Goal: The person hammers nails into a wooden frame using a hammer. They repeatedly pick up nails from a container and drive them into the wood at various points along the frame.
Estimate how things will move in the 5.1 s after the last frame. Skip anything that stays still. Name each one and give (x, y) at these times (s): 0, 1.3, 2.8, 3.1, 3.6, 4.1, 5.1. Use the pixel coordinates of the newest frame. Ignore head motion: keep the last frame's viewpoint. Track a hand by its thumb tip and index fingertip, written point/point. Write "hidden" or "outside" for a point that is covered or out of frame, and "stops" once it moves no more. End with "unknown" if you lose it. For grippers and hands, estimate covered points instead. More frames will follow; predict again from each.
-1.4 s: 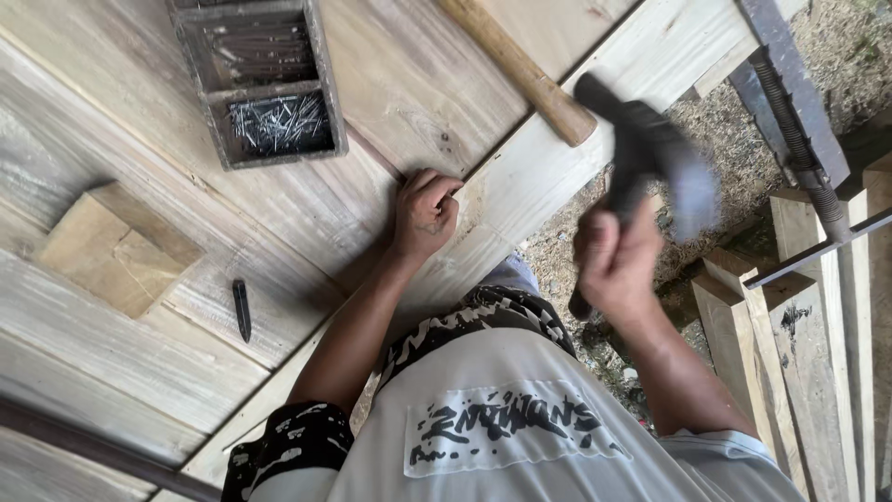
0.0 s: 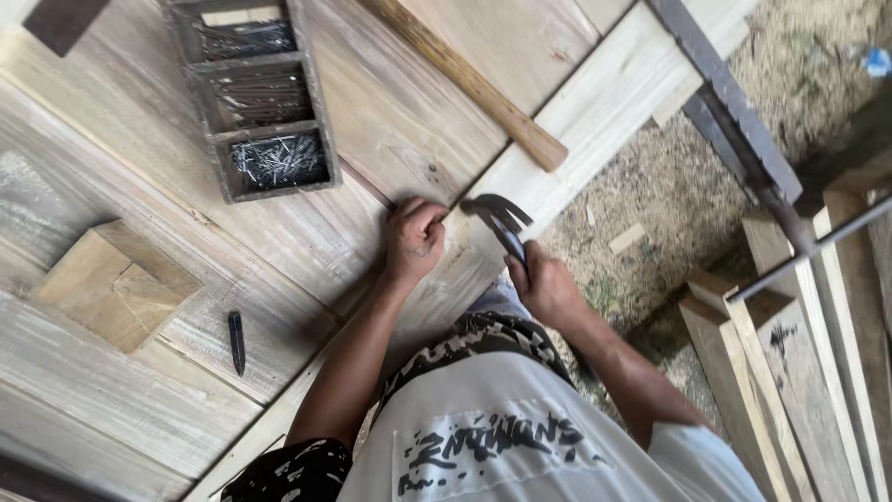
black-handled claw hammer: (519, 254) (532, 262) (486, 196) (491, 197) (481, 190) (495, 189) (173, 153)
three-compartment wooden nail box: (255, 98) (255, 98) (255, 98) (255, 98) (255, 98) (323, 167) (176, 101)
small bunch of steel nails: hidden hidden (476, 247) (475, 237) (415, 239) (289, 160) outside
left hand: (431, 218)/(442, 210) (335, 182)/(322, 178) (465, 253)/(465, 244) (472, 240)/(470, 237) (412, 233)/(414, 232) (291, 198)/(296, 201) outside
right hand: (513, 249)/(525, 252) (528, 279)/(540, 278) (483, 228)/(484, 224) (482, 225)/(485, 221) (466, 216)/(469, 216) (484, 218)/(494, 212) (148, 156)/(173, 171)

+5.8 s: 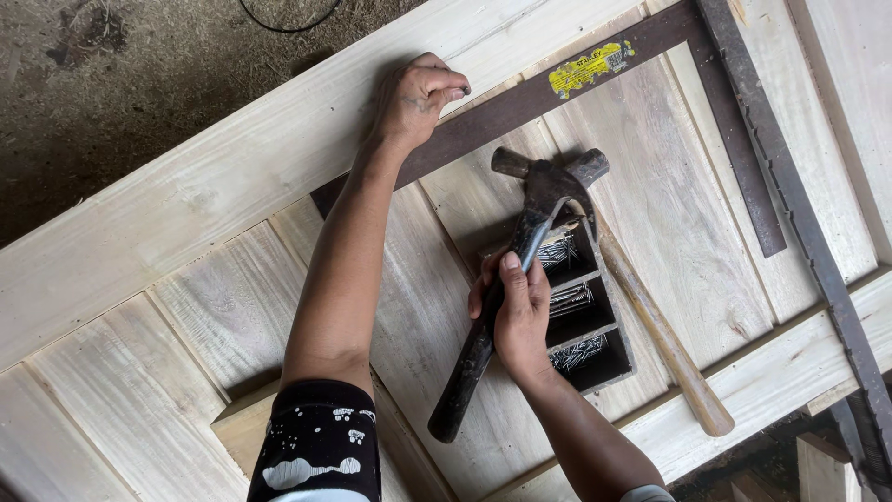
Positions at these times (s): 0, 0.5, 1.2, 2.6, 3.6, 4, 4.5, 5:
black-handled claw hammer: (516, 262) (556, 219) (510, 152) (481, 142) (541, 126) (514, 125) (448, 170) (474, 294)
small bunch of steel nails: (464, 92) (468, 88) (465, 75) hidden hidden hidden hidden (287, 178)
left hand: (462, 90)/(466, 87) (462, 85)/(470, 86) (455, 75)/(464, 74) (367, 91)/(362, 78) (353, 92)/(349, 89) (353, 105)/(352, 101) (351, 116)/(352, 111) (283, 190)/(302, 176)
right hand: (513, 255)/(495, 269) (546, 216)/(533, 222) (486, 157)/(487, 171) (476, 121)/(477, 134) (499, 119)/(497, 131) (475, 122)/(475, 136) (432, 145)/(437, 153) (455, 306)/(465, 311)

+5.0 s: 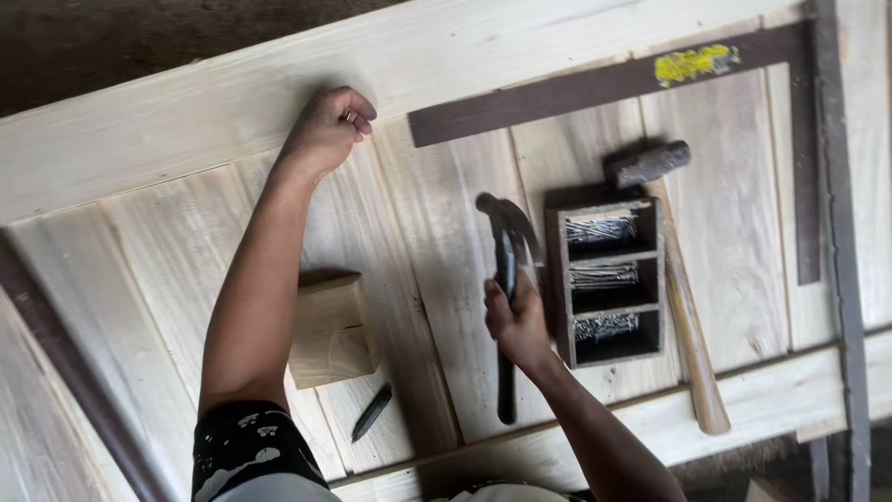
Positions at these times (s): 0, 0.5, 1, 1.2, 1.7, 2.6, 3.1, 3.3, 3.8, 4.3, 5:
black-handled claw hammer: (507, 279) (513, 289) (511, 292) (513, 269) (527, 182) (490, 155) (547, 144) (492, 173) (533, 133) (599, 121) (525, 133)
small bunch of steel nails: (353, 119) (380, 112) (444, 95) (450, 100) (446, 103) (452, 97) (458, 96) (458, 110) hidden hidden hidden
left hand: (345, 129)/(367, 121) (380, 114)/(382, 115) (440, 91)/(447, 95) (448, 98)/(453, 99) (441, 97)/(448, 101) (444, 83)/(453, 84) (452, 100)/(455, 98) (458, 100)/(453, 97) (451, 113)/(444, 109) (430, 104)/(419, 104) (423, 100)/(412, 101)
right hand: (487, 285)/(494, 293) (494, 289)/(500, 298) (493, 288)/(499, 300) (501, 267)/(496, 278) (517, 186)/(503, 183) (478, 149)/(476, 161) (508, 157)/(504, 168) (484, 143)/(485, 160) (519, 136)/(513, 157) (578, 136)/(562, 153) (500, 137)/(507, 128)

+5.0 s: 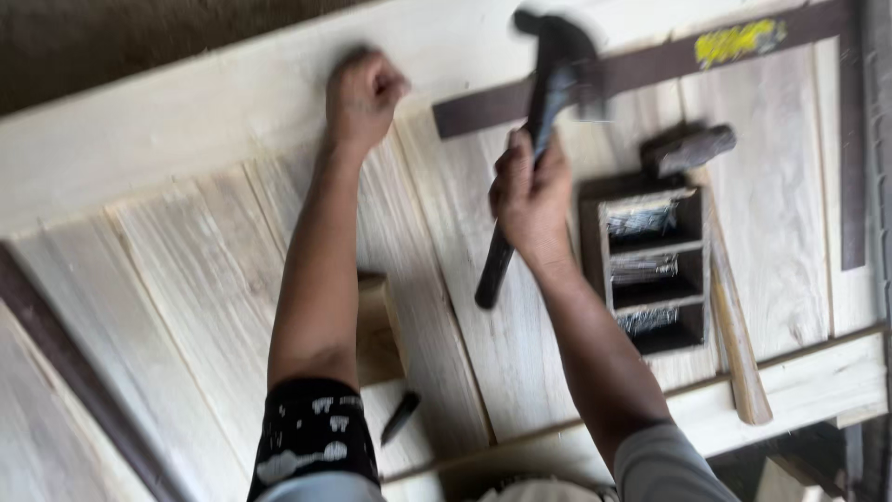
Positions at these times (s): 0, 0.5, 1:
black-handled claw hammer: (535, 139) (489, 182) (600, 335)
left hand: (410, 77)/(398, 79) (401, 96)/(389, 100) (352, 280)/(354, 275)
right hand: (508, 144)/(515, 131) (474, 161)/(472, 171) (577, 347)/(588, 358)

